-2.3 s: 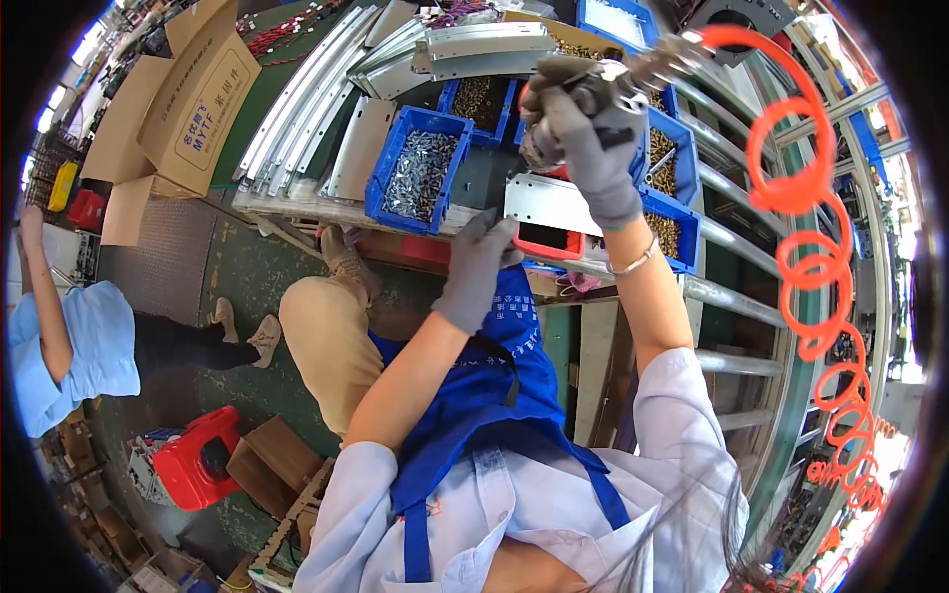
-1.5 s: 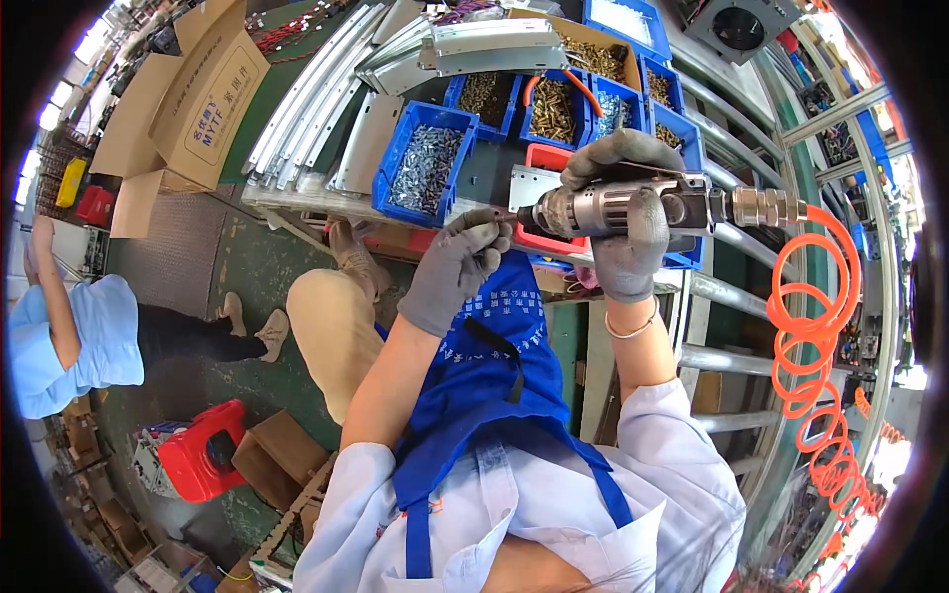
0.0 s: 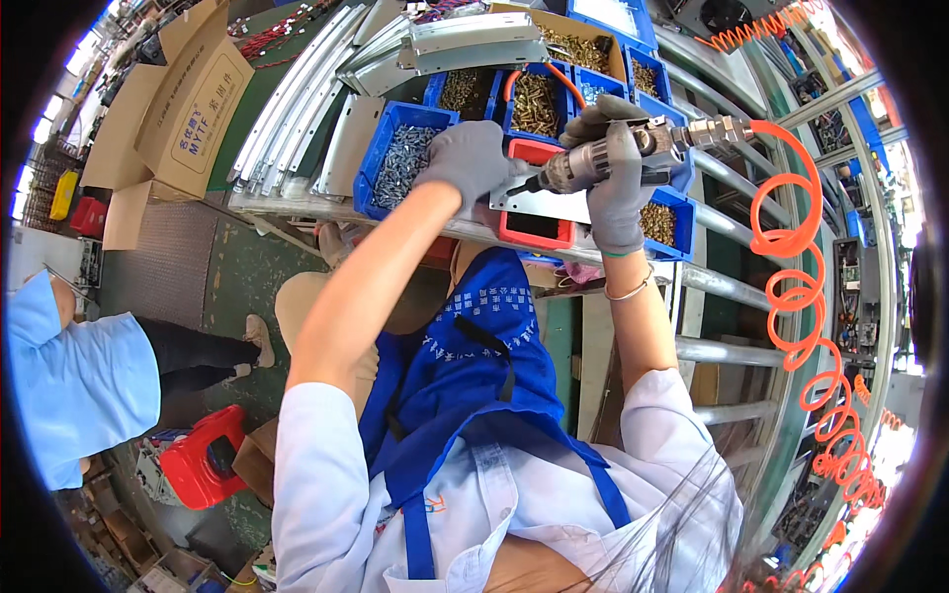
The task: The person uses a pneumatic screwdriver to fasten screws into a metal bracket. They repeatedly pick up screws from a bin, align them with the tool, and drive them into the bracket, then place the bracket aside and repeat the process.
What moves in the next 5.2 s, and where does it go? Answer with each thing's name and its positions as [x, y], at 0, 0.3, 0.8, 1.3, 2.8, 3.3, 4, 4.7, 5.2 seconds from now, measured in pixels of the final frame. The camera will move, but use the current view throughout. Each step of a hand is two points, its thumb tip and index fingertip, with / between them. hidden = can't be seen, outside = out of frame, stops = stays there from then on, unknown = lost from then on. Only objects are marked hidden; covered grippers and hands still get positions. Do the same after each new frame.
silver pneumatic screwdriver with orange hose: [620, 154] [591, 148] [595, 172] [658, 334] [704, 353] [725, 370] [721, 257] [715, 237] [712, 220]
flat silver metal bracket: [546, 199] [543, 206] [501, 185] [348, 148] [362, 140] stops
flat silver metal bracket: hidden hidden hidden hidden [480, 68] [543, 179] stops
left hand: [517, 167]/[487, 154] [516, 174]/[497, 159] [505, 163]/[488, 161] [334, 163]/[312, 183] [345, 59]/[352, 50] [466, 148]/[472, 150] [542, 191]/[553, 189] [553, 185]/[567, 186] [571, 186]/[569, 192]
right hand: [613, 128]/[605, 106] [549, 134]/[548, 109] [578, 143]/[555, 105] [681, 391]/[692, 271] [722, 397]/[724, 311] [740, 411]/[752, 330] [753, 284]/[754, 209] [755, 255]/[743, 187] [754, 220]/[740, 165]

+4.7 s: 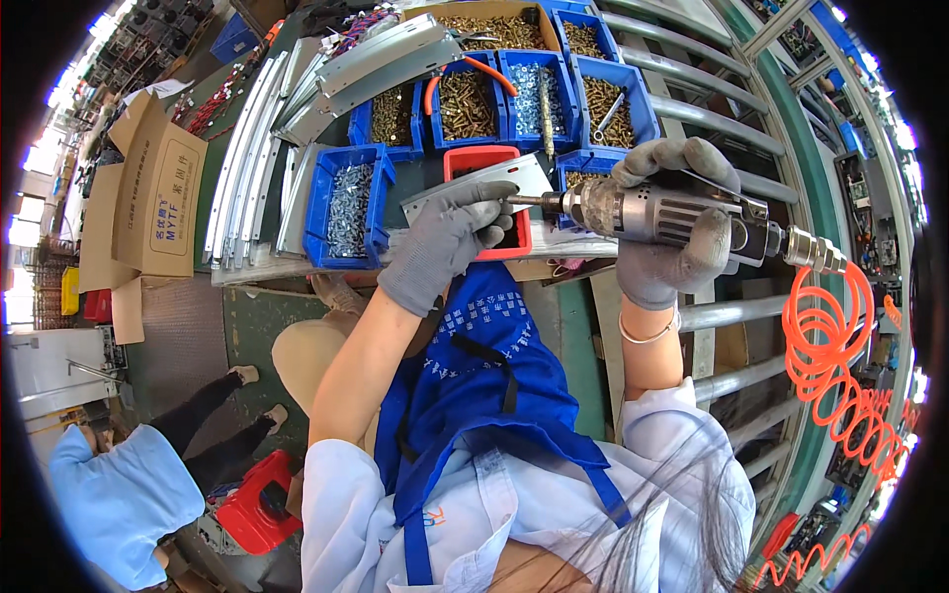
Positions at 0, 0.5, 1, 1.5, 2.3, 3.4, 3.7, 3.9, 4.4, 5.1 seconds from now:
silver pneumatic screwdriver with orange hose: [670, 216] [665, 194] [616, 100] [598, 93] [666, 182] [634, 141] [624, 141] [610, 124] [662, 247] [644, 237]
left hand: [490, 194]/[510, 188] [512, 189]/[517, 192] [521, 191]/[513, 158] [518, 197]/[506, 170] [489, 186]/[509, 179] [519, 201]/[522, 188] [519, 201]/[520, 189] [518, 198]/[522, 188] [473, 211]/[495, 195] [464, 236]/[482, 254]
right hand: [726, 227]/[695, 143] [719, 181]/[687, 116] [593, 77]/[583, 58] [551, 82]/[553, 72] [701, 158]/[661, 91] [603, 118]/[599, 100] [579, 127]/[577, 112] [565, 118]/[563, 103] [722, 265]/[692, 160] [714, 231]/[665, 153]

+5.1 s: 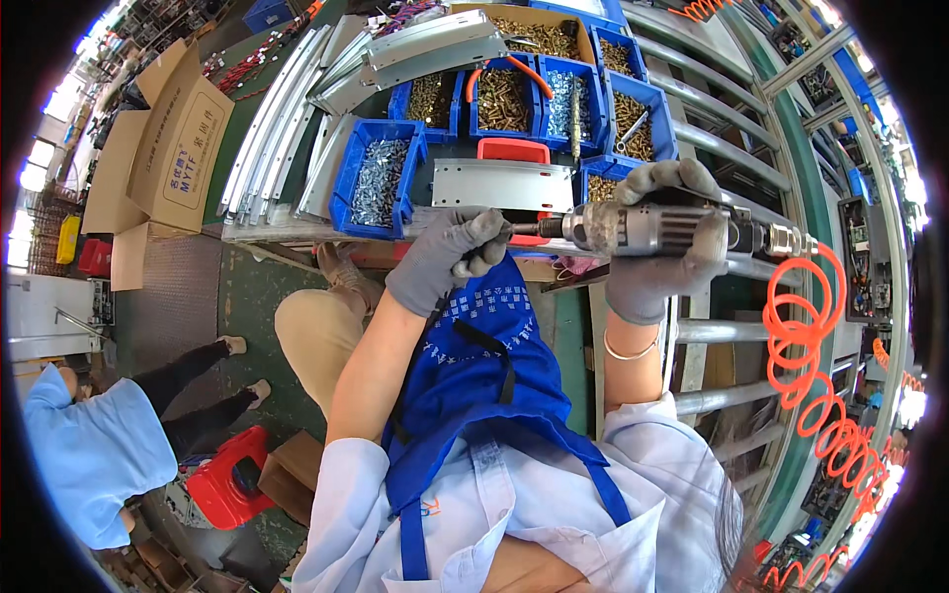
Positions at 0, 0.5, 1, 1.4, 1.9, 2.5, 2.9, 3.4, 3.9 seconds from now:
silver pneumatic screwdriver with orange hose: [664, 230] [628, 156] [580, 133] [511, 98] [479, 79] [579, 258] [595, 289] [591, 269] [610, 165]
left hand: [495, 215]/[507, 237] [522, 193]/[512, 179] [456, 195]/[463, 216] [478, 208]/[481, 218] [482, 206]/[485, 212] [440, 254]/[455, 232] [441, 257]/[460, 238] [452, 260]/[466, 263] [486, 196]/[483, 182]
right hand: [725, 230]/[689, 159] [629, 129]/[624, 108] [566, 105]/[562, 85] [471, 91]/[465, 75] [432, 82]/[432, 71] [604, 279]/[588, 179] [633, 305]/[618, 221] [621, 271]/[616, 199] [629, 135]/[615, 107]

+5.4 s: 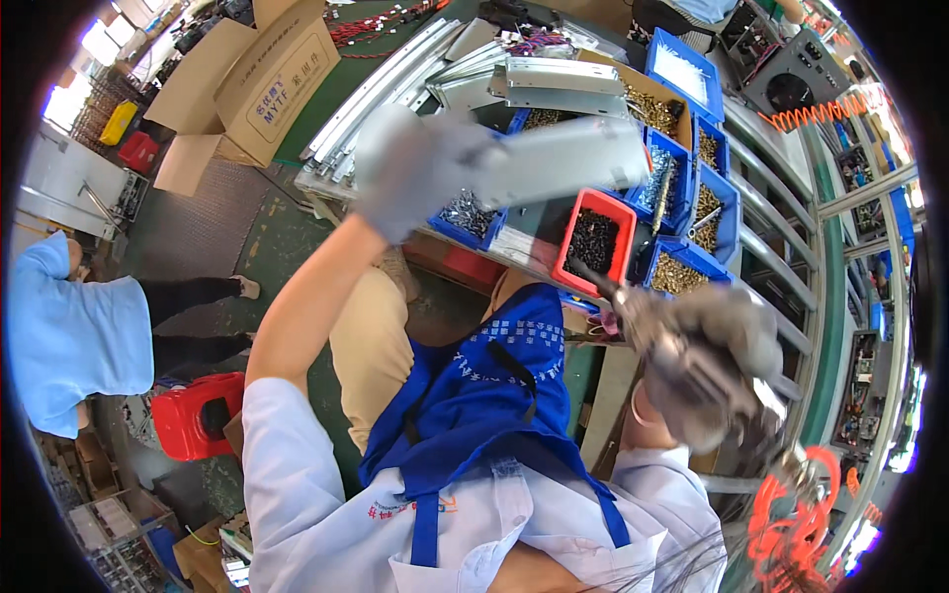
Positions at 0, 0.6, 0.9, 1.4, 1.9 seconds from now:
silver pneumatic screwdriver with orange hose: [694, 378] [677, 389] [676, 361] [688, 362] [694, 397]
flat silver metal bracket: [556, 160] [434, 150] [441, 153] stops
left hand: [492, 157]/[486, 154] [408, 160]/[383, 167] [444, 100]/[416, 106] [422, 68]/[422, 69] outside
right hand: [681, 370]/[720, 300] [687, 416]/[699, 342] [693, 388]/[700, 320] [700, 391]/[703, 334] [694, 441]/[697, 365]

